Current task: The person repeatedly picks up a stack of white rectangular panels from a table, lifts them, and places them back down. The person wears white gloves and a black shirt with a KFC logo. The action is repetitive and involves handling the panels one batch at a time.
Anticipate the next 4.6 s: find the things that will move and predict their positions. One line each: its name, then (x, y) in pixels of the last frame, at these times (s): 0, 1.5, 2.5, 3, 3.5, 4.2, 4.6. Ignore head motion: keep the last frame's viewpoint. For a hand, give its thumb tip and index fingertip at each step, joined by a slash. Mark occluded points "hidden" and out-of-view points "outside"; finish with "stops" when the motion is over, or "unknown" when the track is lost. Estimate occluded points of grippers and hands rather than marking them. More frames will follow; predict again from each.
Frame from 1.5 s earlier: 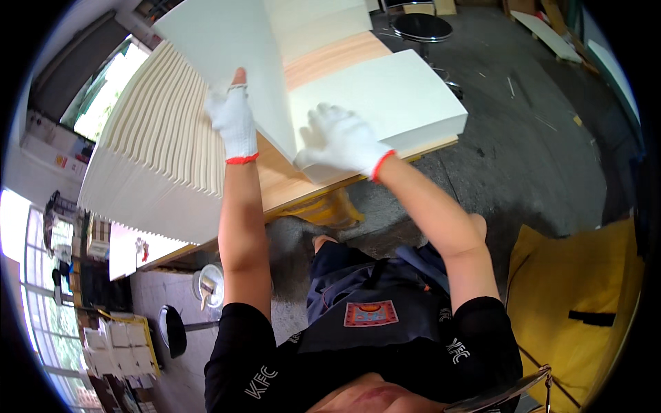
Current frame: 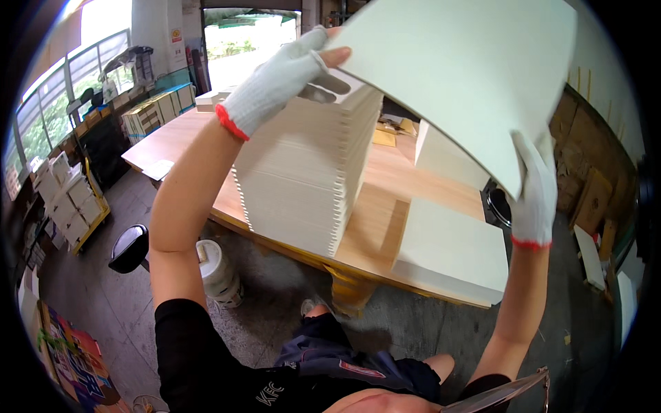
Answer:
batch of white panels: (470, 72) (296, 86) (299, 88) (300, 88) (304, 84) (362, 83) hidden
left hand: (348, 61)/(335, 35) (230, 99)/(234, 90) (231, 98)/(233, 93) (228, 96)/(229, 92) (205, 88)/(207, 93) (286, 256)/(293, 254) (484, 342)/(472, 339)
right hand: (517, 158)/(516, 133) (342, 105)/(342, 101) (344, 108)/(340, 102) (344, 105)/(341, 99) (315, 117)/(324, 101) (448, 263)/(461, 250) (458, 266)/(468, 256)

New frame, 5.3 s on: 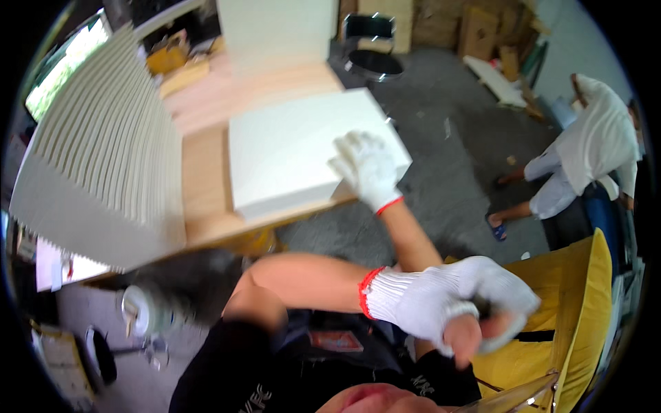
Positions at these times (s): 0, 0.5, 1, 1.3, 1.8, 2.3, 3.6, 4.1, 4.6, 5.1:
left hand: (417, 371)/(449, 336) (368, 137)/(373, 131) (334, 110)/(338, 113) (335, 109)/(339, 111) (346, 115)/(348, 118) (342, 126)/(341, 122) (353, 161)/(357, 139) (353, 156)/(359, 138) (356, 153)/(359, 139) (352, 149)/(358, 137)
right hand: (325, 163)/(332, 144) (323, 163)/(329, 147) (320, 157)/(326, 148) (321, 156)/(328, 150) (326, 163)/(332, 154) (347, 163)/(350, 160) (392, 131)/(384, 133) (388, 130)/(383, 133) stops

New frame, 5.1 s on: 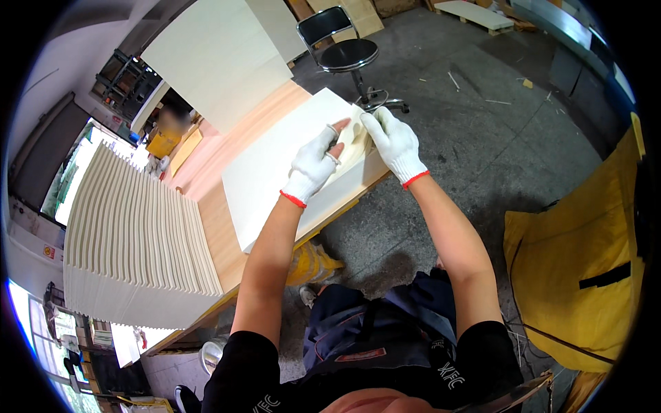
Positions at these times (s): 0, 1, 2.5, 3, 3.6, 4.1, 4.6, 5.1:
batch of white panels: (289, 165) (294, 162) (297, 161) (295, 161) (296, 160) (292, 164) (265, 119) (156, 198)
left hand: (343, 148)/(347, 134) (352, 157)/(349, 141) (351, 155)/(349, 143) (349, 152)/(349, 138) (348, 153)/(350, 139) (353, 159)/(354, 135) (279, 127)/(272, 123) (133, 194)/(131, 192)
right hand: (368, 116)/(373, 123) (369, 117)/(372, 121) (369, 117)/(372, 121) (368, 115)/(373, 123) (367, 116)/(374, 125) (367, 119)/(372, 127) (323, 154)/(338, 125) (247, 260)/(245, 208)

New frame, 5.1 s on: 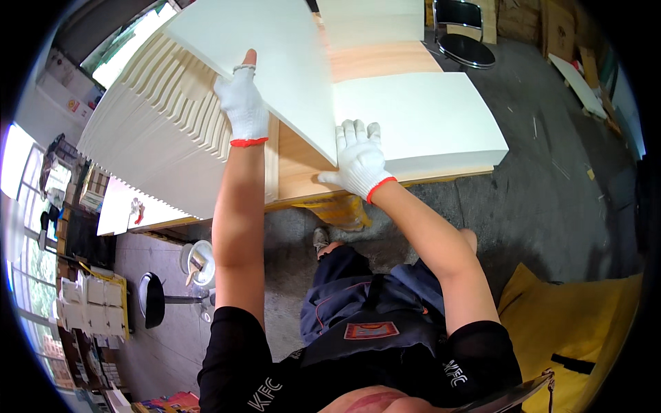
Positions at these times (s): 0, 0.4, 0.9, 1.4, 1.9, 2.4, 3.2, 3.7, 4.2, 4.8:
batch of white panels: (271, 67) (256, 27) outside outside (118, 83) (112, 90) (113, 84) stops
left hand: (249, 48)/(241, 47) (251, 51)/(256, 43) (410, 69)/outside (44, 110)/(46, 96) (88, 133)/(93, 127) (94, 131)/(97, 124) (93, 131)/(97, 126) (96, 132)/(98, 126) (95, 131)/(98, 126) (89, 128)/(98, 130)
right hand: (321, 176)/(344, 127) (326, 154)/(355, 105) (495, 99)/(510, 63) outside (132, 35)/(168, 15) (138, 64)/(150, 47) (140, 66)/(147, 57) (138, 67)/(144, 58) (140, 66)/(144, 60) (127, 93)/(135, 65)

